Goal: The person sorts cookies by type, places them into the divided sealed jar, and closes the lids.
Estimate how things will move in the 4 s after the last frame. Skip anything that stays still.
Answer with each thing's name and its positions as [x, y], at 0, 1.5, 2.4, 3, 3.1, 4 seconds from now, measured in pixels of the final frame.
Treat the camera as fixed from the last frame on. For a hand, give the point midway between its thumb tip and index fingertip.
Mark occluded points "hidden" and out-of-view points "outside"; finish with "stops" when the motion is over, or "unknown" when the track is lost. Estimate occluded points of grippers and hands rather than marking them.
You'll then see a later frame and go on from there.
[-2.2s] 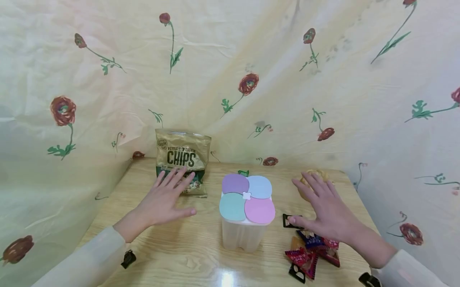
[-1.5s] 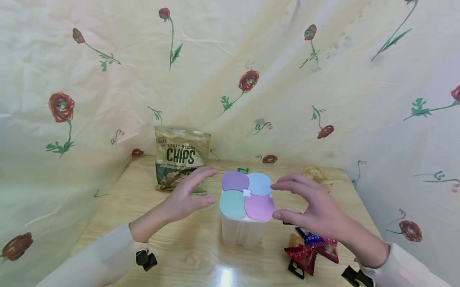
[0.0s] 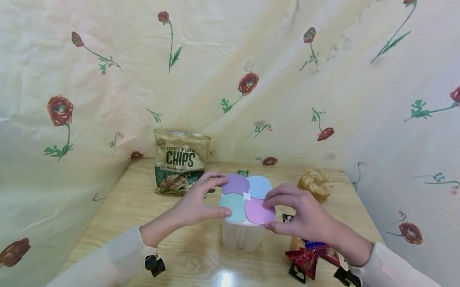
left hand: [236, 195] [254, 193] [255, 202] stops
right hand: [273, 219] [273, 190] [282, 183] [298, 208] [302, 213] [316, 234]

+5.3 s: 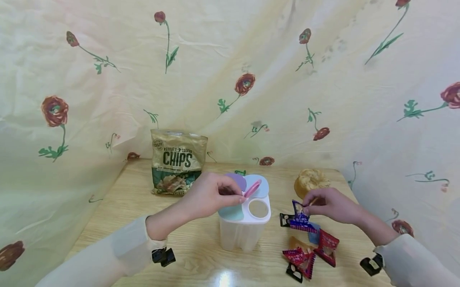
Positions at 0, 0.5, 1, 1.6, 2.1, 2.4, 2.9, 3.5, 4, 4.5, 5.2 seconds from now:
dark blue triangular cookie packet: [301, 218] [291, 188] [272, 196] [260, 202] [260, 200] [256, 203] [255, 205] [253, 231] stops
right hand: [311, 210] [304, 184] [286, 196] [270, 205] [260, 207] [268, 202] [265, 209] [290, 203] [336, 220] [346, 234] [339, 240]

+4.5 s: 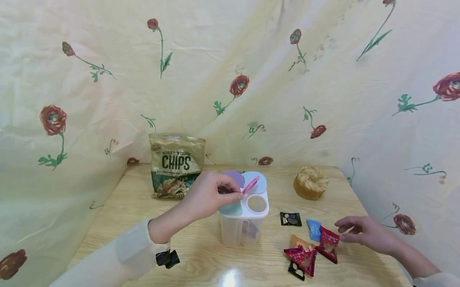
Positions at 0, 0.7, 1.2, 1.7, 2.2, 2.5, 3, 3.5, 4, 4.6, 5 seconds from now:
red triangular cookie packet: [328, 244] [327, 244] [329, 239] [321, 215] [299, 195] [280, 191] [265, 188] [260, 195] [260, 198] [260, 200] [258, 205]
right hand: [345, 231] [339, 236] [344, 236] [332, 214] [313, 195] [293, 190] [277, 188] [270, 200] [273, 203] [267, 196] [259, 202]

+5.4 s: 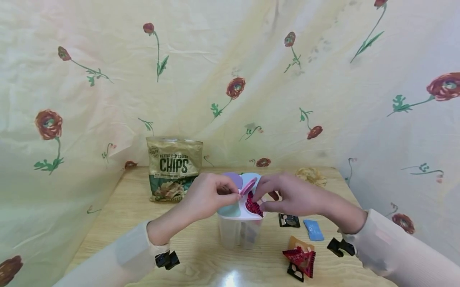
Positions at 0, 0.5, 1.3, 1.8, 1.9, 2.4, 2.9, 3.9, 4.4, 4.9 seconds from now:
red triangular cookie packet: [254, 205] [252, 204] [250, 228] stops
red triangular cookie packet: [300, 259] [300, 259] [300, 259] [300, 259] [300, 259] [300, 259] [301, 258] [301, 235] [292, 201] [271, 195]
right hand: [263, 205] [261, 211] [277, 200] [312, 220] [314, 227] [313, 250] [308, 252] [313, 233] [302, 199] [281, 192]

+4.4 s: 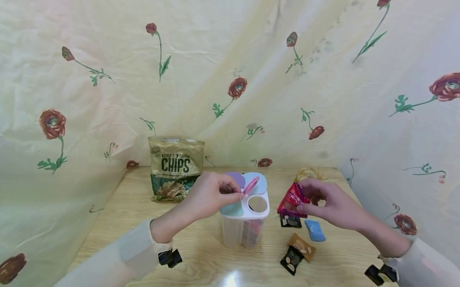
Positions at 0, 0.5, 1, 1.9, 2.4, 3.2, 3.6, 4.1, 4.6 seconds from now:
red triangular cookie packet: [293, 201] [273, 195] [267, 193] [259, 196] [256, 199] [257, 206] stops
left hand: [249, 197] [249, 197] [248, 196] [249, 197] [248, 196] [248, 196] [249, 197] [246, 191] [233, 184]
right hand: [304, 199] [283, 192] [279, 196] [269, 200] [263, 199] [267, 200] [267, 175] [267, 182] [274, 197]

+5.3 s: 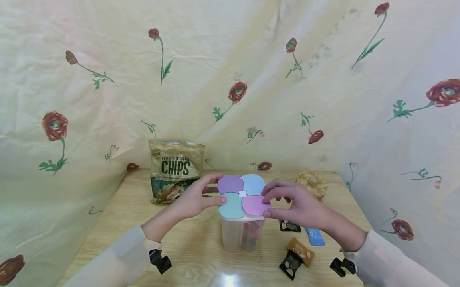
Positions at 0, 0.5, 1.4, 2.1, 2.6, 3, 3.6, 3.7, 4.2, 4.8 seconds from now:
right hand: [271, 210] [266, 212] [282, 205] [281, 228] [281, 226] [282, 214] [281, 194] [280, 192] [275, 191] [270, 209]

